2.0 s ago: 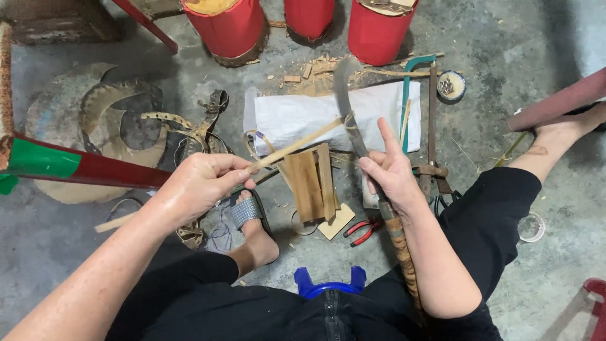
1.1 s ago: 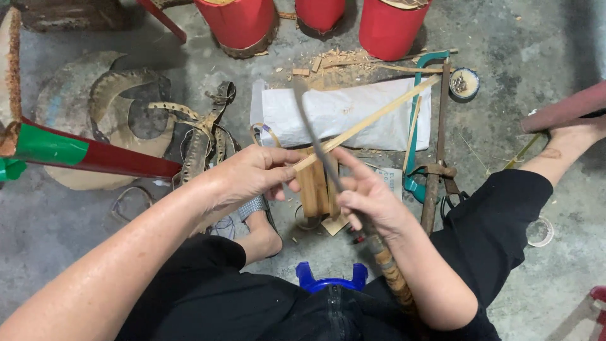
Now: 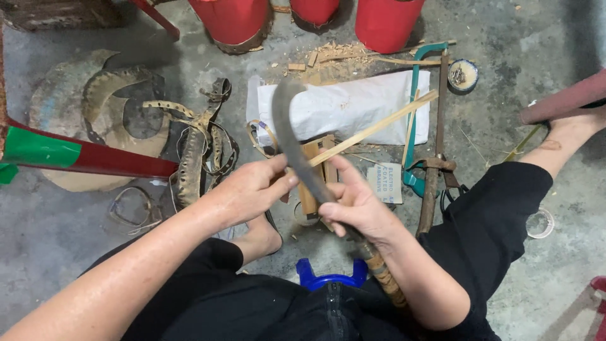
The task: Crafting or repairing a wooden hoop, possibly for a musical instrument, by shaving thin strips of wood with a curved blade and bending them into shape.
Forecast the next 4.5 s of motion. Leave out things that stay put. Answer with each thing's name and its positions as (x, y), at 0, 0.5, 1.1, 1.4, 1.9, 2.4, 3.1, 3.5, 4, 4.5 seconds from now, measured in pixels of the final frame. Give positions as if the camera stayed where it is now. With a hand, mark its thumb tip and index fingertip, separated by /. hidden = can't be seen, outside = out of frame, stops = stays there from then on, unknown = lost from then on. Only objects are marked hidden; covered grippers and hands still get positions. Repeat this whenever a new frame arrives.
curved billhook knife with wrapped handle: (341, 218) (350, 213) (337, 220) (333, 221) (330, 224) (332, 225) (354, 210) (416, 200) (356, 212) (384, 205)
long thin bamboo strip: (308, 164) (286, 173) (290, 172) (285, 175) (279, 179) (276, 182) (266, 182) (244, 181) (255, 180) (241, 184)
left hand: (293, 177)/(298, 184) (287, 172)/(290, 186) (291, 178)/(296, 186) (289, 177)/(287, 193) (286, 174)/(280, 197) (287, 175)/(282, 195) (281, 176)/(288, 193) (264, 172)/(275, 184) (281, 177)/(291, 175) (270, 176)/(281, 176)
right hand: (320, 210)/(323, 151) (330, 197)/(340, 141) (312, 209)/(316, 148) (307, 212)/(312, 150) (302, 217)/(310, 151) (308, 215)/(316, 154) (326, 203)/(339, 149) (392, 164)/(409, 117) (325, 198)/(335, 139) (363, 175)/(371, 124)

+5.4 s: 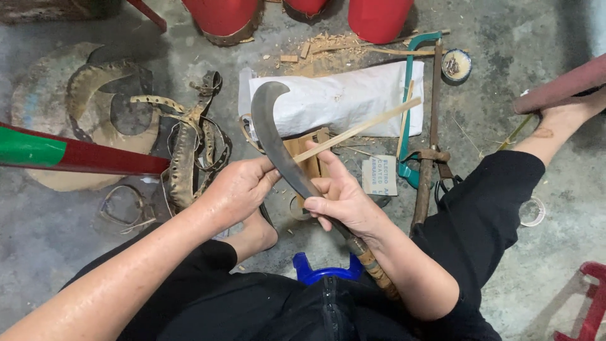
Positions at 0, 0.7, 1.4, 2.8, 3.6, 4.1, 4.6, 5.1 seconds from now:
curved billhook knife with wrapped handle: (331, 216) (334, 213) (329, 215) (383, 187) (378, 192) stops
long thin bamboo strip: (294, 161) (283, 163) (266, 172) (178, 70) (296, 125) (338, 146) (395, 126) (290, 93)
left hand: (280, 171)/(286, 179) (284, 169)/(285, 174) (278, 161)/(282, 173) (184, 71)/(182, 57) (225, 64)/(215, 43) (287, 65)/(295, 30) (201, 15)/outside (260, 115)/(273, 118)
right hand: (304, 204)/(308, 141) (311, 203)/(314, 146) (303, 205)/(307, 145) (359, 150)/(367, 112) (400, 192)/(380, 173) (456, 168)/(427, 176) (486, 132)/(474, 127) (356, 130)/(367, 108)

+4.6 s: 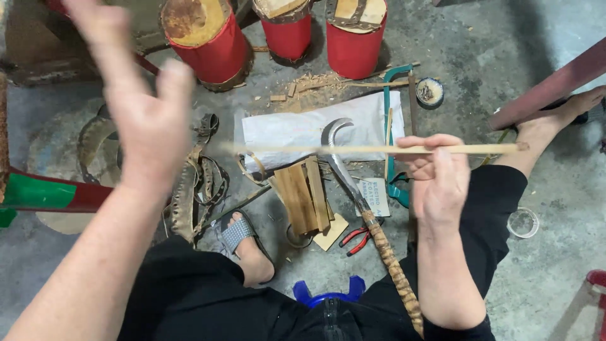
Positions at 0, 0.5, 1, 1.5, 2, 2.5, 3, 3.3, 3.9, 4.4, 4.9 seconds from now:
curved billhook knife with wrapped handle: (366, 214) (366, 214) (378, 193) (315, 225) (310, 229) (343, 213) (328, 220) (310, 229) (343, 215) (334, 221) (330, 219)
long thin bamboo strip: (365, 149) (269, 128) (228, 136) (296, 165) (295, 171) (268, 189) (279, 179) (277, 178) (263, 181) (264, 181) (249, 200)
left hand: (186, 73)/(124, 23) (243, 149)/(256, 151) (221, 149)/(232, 155) (271, 179)/(282, 191) (267, 190)/(272, 206) (257, 193)/(262, 210) (264, 191)/(268, 198) (264, 189)/(259, 200) (254, 193)/(257, 191) (251, 191)/(253, 192) (243, 208)/(250, 208)
right hand: (442, 148)/(432, 145) (338, 156)/(346, 135) (338, 149)/(349, 131) (283, 207)/(289, 155) (284, 214)/(293, 154) (311, 191)/(315, 145) (300, 202)/(304, 152) (282, 215)/(293, 157) (313, 187)/(323, 142) (299, 201)/(306, 149) (294, 197)/(298, 148)

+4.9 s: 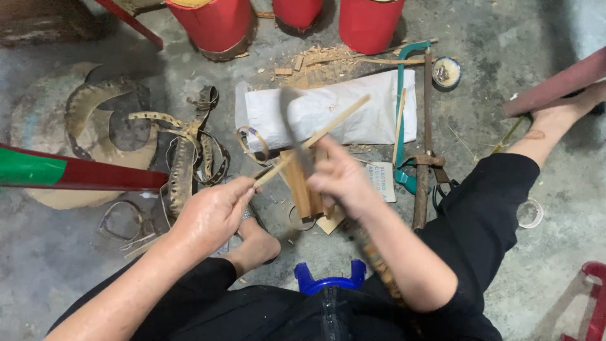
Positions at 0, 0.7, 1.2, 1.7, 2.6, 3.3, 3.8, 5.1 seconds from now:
curved billhook knife with wrapped handle: (343, 208) (349, 208) (378, 198) (348, 203) (305, 237) (300, 236) (301, 234) (304, 231)
long thin bamboo strip: (256, 185) (259, 195) (250, 193) (261, 193) (279, 174) (289, 172) (290, 175) (287, 182)
left hand: (250, 194)/(256, 193) (251, 209)/(254, 205) (238, 207)/(240, 204) (253, 204)/(255, 199) (266, 223)/(253, 219) (270, 219)/(273, 217) (272, 221)/(275, 206) (275, 216)/(275, 208)
right hand: (305, 183)/(310, 130) (312, 179)/(318, 131) (349, 156)/(358, 114) (315, 177)/(320, 134) (270, 228)/(271, 173) (266, 230)/(266, 180) (268, 230)/(265, 181) (273, 227)/(268, 189)

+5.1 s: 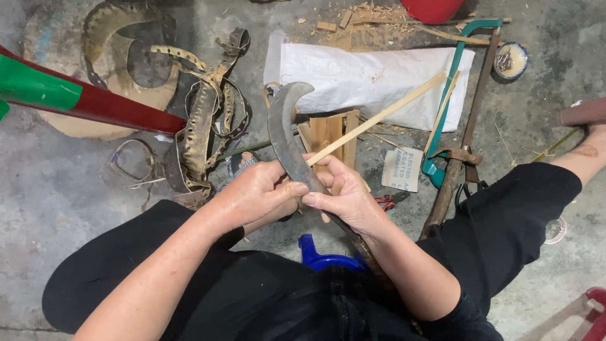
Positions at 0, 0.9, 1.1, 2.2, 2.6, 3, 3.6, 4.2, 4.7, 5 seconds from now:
curved billhook knife with wrapped handle: (331, 210) (333, 212) (333, 212) (334, 211) (336, 209) (338, 210) (374, 198) (327, 215) (333, 210) (343, 204)
long thin bamboo strip: (322, 154) (313, 161) (308, 164) (299, 168) (293, 170) (312, 164) (267, 173) (283, 174) stops
left hand: (304, 189)/(303, 179) (300, 187)/(299, 177) (302, 189)/(302, 177) (297, 186)/(296, 179) (309, 183)/(289, 186) (296, 175)/(286, 191) (277, 175)/(282, 179) (285, 178)/(281, 186) (294, 183)/(283, 185) (306, 173)/(284, 180)
right hand: (300, 201)/(299, 158) (299, 202)/(303, 155) (300, 202)/(303, 154) (302, 201)/(311, 150) (305, 196)/(315, 147) (303, 199)/(314, 147) (342, 171)/(357, 128) (296, 205)/(307, 147) (302, 199)/(310, 146) (312, 189)/(319, 138)

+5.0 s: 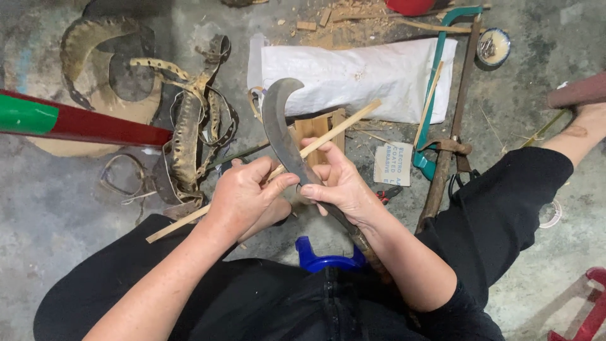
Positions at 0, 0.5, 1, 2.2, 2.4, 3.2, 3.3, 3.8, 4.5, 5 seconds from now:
curved billhook knife with wrapped handle: (331, 204) (346, 191) (360, 168) (323, 178) (319, 180) (331, 174) (319, 182) (332, 174) (324, 179) (330, 173)
long thin bamboo strip: (267, 176) (293, 149) (303, 123) (268, 149) (267, 153) (264, 149) (265, 151) (256, 158) (270, 148) (267, 150)
left hand: (292, 176)/(271, 184) (328, 152)/(296, 166) (341, 122)/(321, 133) (291, 139)/(296, 153) (290, 137)/(298, 145) (290, 138)/(291, 150) (288, 138)/(290, 152) (284, 142)/(292, 152) (305, 149)/(296, 153) (307, 145)/(283, 156)
right hand: (299, 192)/(303, 139) (316, 181)/(327, 125) (331, 152)/(345, 102) (300, 165)/(321, 110) (295, 169)/(317, 113) (304, 162)/(318, 116) (296, 166)/(313, 117) (306, 155)/(320, 109) (301, 169)/(314, 119) (302, 162)/(315, 116)

